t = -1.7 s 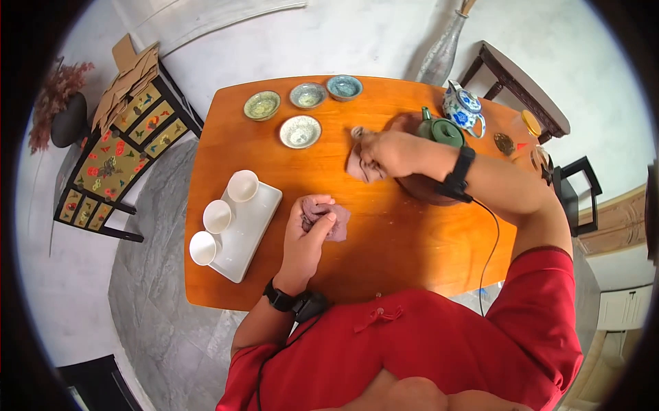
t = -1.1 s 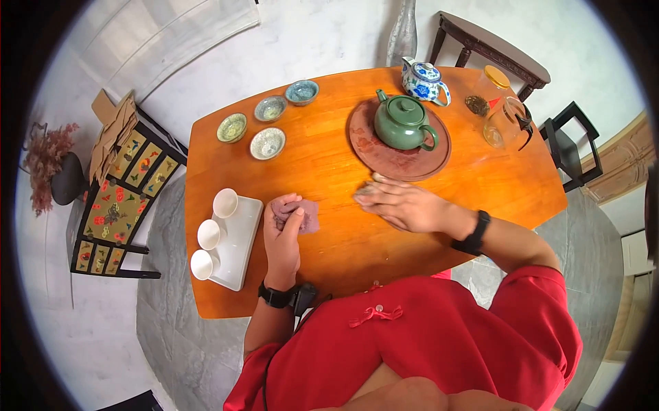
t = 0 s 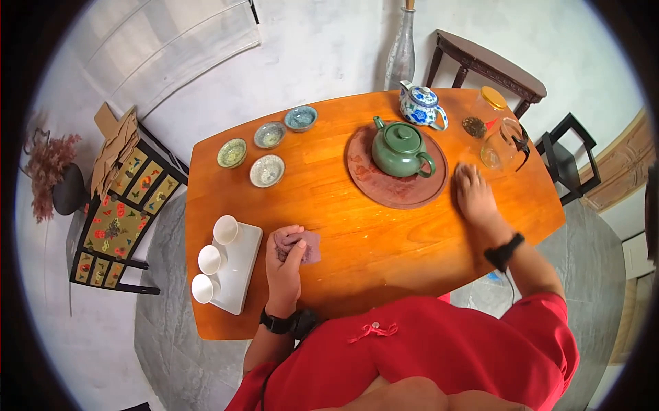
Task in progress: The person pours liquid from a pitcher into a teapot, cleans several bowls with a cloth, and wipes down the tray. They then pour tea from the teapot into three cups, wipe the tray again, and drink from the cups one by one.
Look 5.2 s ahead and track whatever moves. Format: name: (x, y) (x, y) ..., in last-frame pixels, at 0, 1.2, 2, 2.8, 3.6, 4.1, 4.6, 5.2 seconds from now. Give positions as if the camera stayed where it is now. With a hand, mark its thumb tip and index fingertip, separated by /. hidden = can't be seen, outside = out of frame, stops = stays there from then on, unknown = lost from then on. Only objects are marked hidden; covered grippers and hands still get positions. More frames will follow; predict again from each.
pinkish-brown cloth: (460, 173) (373, 104) (373, 104) (373, 104) (412, 107) (453, 146) (457, 161) (463, 146)
purple cloth: (300, 247) (297, 239) (306, 242) (308, 239) (306, 239) (310, 246) (315, 247) (317, 247)
blue and white porcelain teapot: (420, 106) (418, 105) (438, 97) (443, 94) (447, 102) stops
left hand: (302, 244)/(296, 230) (302, 240)/(295, 225) (308, 240)/(303, 227) (311, 239)/(305, 224) (309, 239)/(303, 226) (313, 245)/(308, 232) stops
right hand: (460, 188)/(462, 168) (416, 82)/(430, 77) (451, 91)/(449, 107) (429, 98)/(432, 88) (413, 121)/(407, 108) (452, 161)/(447, 144) (456, 183)/(452, 163) (464, 168)/(462, 147)

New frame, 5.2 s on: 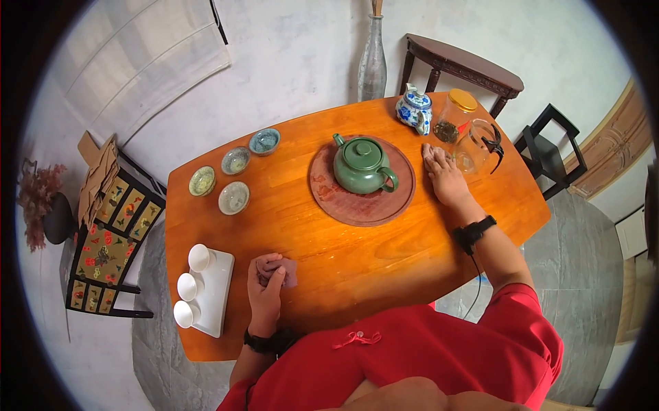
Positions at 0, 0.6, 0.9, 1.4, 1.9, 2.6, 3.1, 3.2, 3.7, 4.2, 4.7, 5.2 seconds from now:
pinkish-brown cloth: (430, 154) (433, 151) (448, 153) (419, 152) (419, 142) (453, 164) (436, 150) (435, 151) (447, 159) stops
purple cloth: (280, 272) (278, 271) (281, 272) (284, 271) (286, 271) (283, 271) (272, 267) (272, 266) (287, 271) (317, 253) (325, 259) (341, 238)
glass pitcher with black handle: (477, 147) (477, 147) (496, 152) stops
left hand: (281, 270)/(275, 257) (279, 269)/(274, 257) (282, 270)/(276, 257) (284, 269)/(279, 256) (284, 268)/(280, 256) (283, 269)/(278, 257) (255, 264)/(262, 250) (254, 264)/(260, 248) (292, 284)/(283, 240) (309, 281)/(296, 247) (312, 267)/(307, 252) (229, 204)/(216, 208)
right hand: (434, 177)/(429, 156) (436, 164)/(431, 147) (450, 158)/(452, 145) (426, 166)/(421, 155) (425, 159)/(419, 147) (452, 181)/(449, 166) (444, 165)/(438, 153) (443, 159)/(440, 147) (302, 285)/(281, 263) (328, 256)/(322, 239) (330, 267)/(315, 248) (343, 246)/(333, 227)

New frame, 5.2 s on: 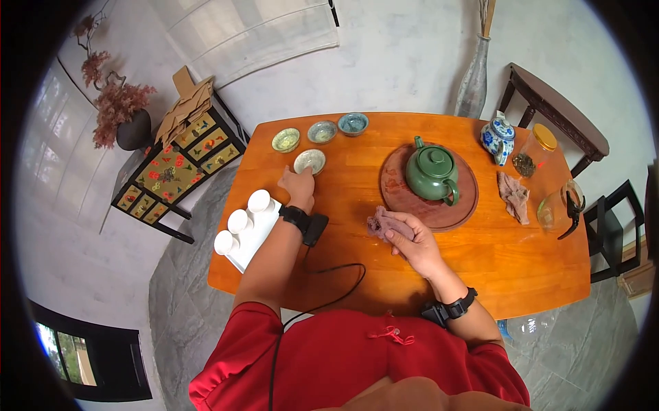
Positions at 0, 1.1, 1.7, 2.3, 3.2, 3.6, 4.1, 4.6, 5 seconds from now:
purple cloth: (388, 226) (382, 227) (387, 245) (389, 237) (388, 237) (402, 213) (381, 240) (385, 242) (397, 220)
white glazed bowl: (310, 161) (379, 250) (382, 226) (422, 117) (434, 123) stops
blue glazed bowl: (353, 124) (353, 124) (353, 124) (353, 124) (359, 124) (371, 170) (385, 225) (393, 222) (382, 217)
left hand: (304, 167)/(290, 166) (375, 234)/(377, 222) (373, 233)/(374, 212) (413, 115)/(412, 113) (353, 119)/(349, 117) (361, 160)/(355, 157) (378, 210)/(382, 210) (383, 214)/(385, 206) (375, 207)/(378, 197)
right hand: (387, 233)/(385, 214) (386, 235)/(387, 224) (392, 250)/(388, 237) (399, 244)/(399, 236) (397, 246)/(394, 232) (407, 226)/(411, 210) (391, 245)/(389, 234) (387, 246)/(385, 235) (402, 232)/(404, 222)

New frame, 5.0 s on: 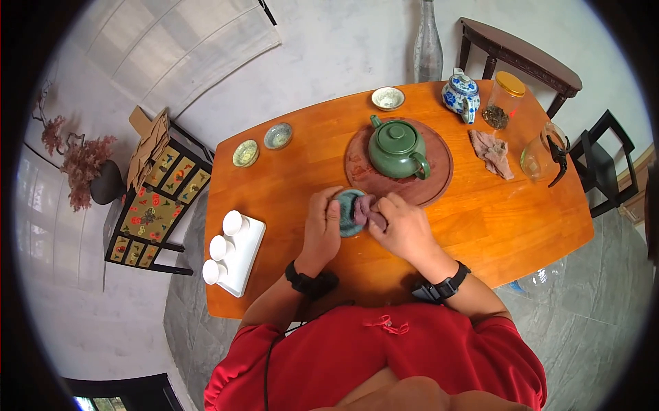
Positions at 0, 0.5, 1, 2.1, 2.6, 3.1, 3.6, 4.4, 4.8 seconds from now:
purple cloth: (367, 211) (365, 211) (367, 226) (369, 209) (368, 209) (373, 197) (356, 221) (361, 207) (361, 206)
blue glazed bowl: (349, 212) (365, 216) (357, 201) (340, 108) stops
grey glazed bowl: (278, 136) (278, 136) (278, 136) (278, 136) (284, 137) (346, 211) (358, 213) (344, 204) (347, 206)
left hand: (339, 203)/(342, 191) (352, 208)/(356, 193) (351, 200)/(349, 185) (305, 115)/(299, 112) (273, 134)/(269, 133) (336, 203)/(341, 198) (349, 207)/(355, 199) (345, 204)/(343, 190) (344, 207)/(342, 192)
right hand: (375, 222)/(374, 211) (364, 219)/(367, 205) (367, 230)/(364, 216) (377, 219)/(376, 206) (376, 217)/(375, 205) (377, 206)/(381, 194) (369, 228)/(362, 219) (366, 225)/(365, 211) (381, 213)/(373, 202)

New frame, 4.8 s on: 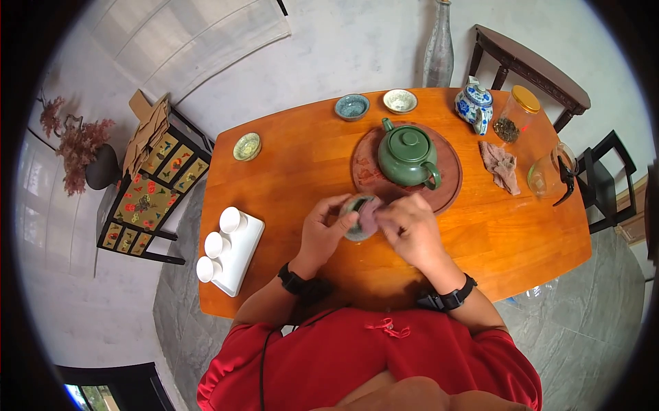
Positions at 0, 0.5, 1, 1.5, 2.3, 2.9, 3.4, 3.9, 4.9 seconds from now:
purple cloth: (370, 215) (372, 218) (367, 229) (372, 216) (371, 217) (375, 214) (379, 209) (354, 229) (380, 210)
grey glazed bowl: (359, 217) (358, 236) (321, 199) (301, 117) stops
yellow-green glazed bowl: (247, 147) (247, 147) (247, 147) (247, 147) (247, 147) (296, 151) (332, 221) (332, 225) (327, 220)
left hand: (351, 213)/(349, 197) (362, 231)/(370, 221) (319, 190)/(313, 169) (299, 120)/(298, 121) (236, 142)/(229, 139) (288, 160)/(294, 150) (331, 224)/(345, 222) (336, 226)/(350, 222) (330, 222)/(345, 216)
right hand: (389, 223)/(383, 212) (384, 228)/(377, 215) (374, 233)/(368, 223) (383, 226)/(378, 212) (381, 227)/(375, 213) (384, 224)/(380, 211) (386, 219)/(385, 205) (370, 237)/(361, 228) (386, 215)/(385, 205)

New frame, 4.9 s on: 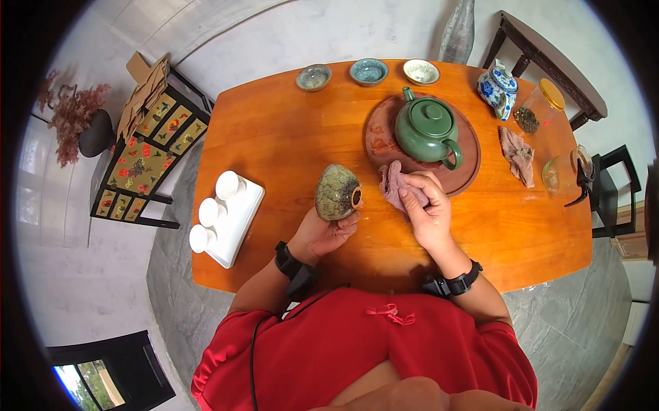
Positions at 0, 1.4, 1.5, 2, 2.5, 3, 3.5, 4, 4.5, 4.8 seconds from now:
purple cloth: (397, 186) (369, 202) (374, 203) (386, 208) (382, 219) (412, 190) (416, 186) stops
yellow-green glazed bowl: (338, 192) (373, 207) (375, 208) (370, 199) (376, 202) (333, 159) (405, 99) (288, 64) (271, 88) (280, 86)
left hand: (339, 194)/(356, 188) (372, 219)/(362, 179) (374, 219)/(366, 180) (367, 212)/(357, 176) (368, 210)/(362, 178) (327, 173)/(306, 136) (394, 131)/(340, 48) (280, 83)/(273, 67) (266, 91)/(268, 92) (273, 91)/(274, 93)
right hand: (403, 192)/(403, 181) (383, 219)/(376, 213) (387, 216)/(381, 209) (392, 209)/(389, 202) (398, 214)/(389, 206) (423, 190)/(420, 181) stops

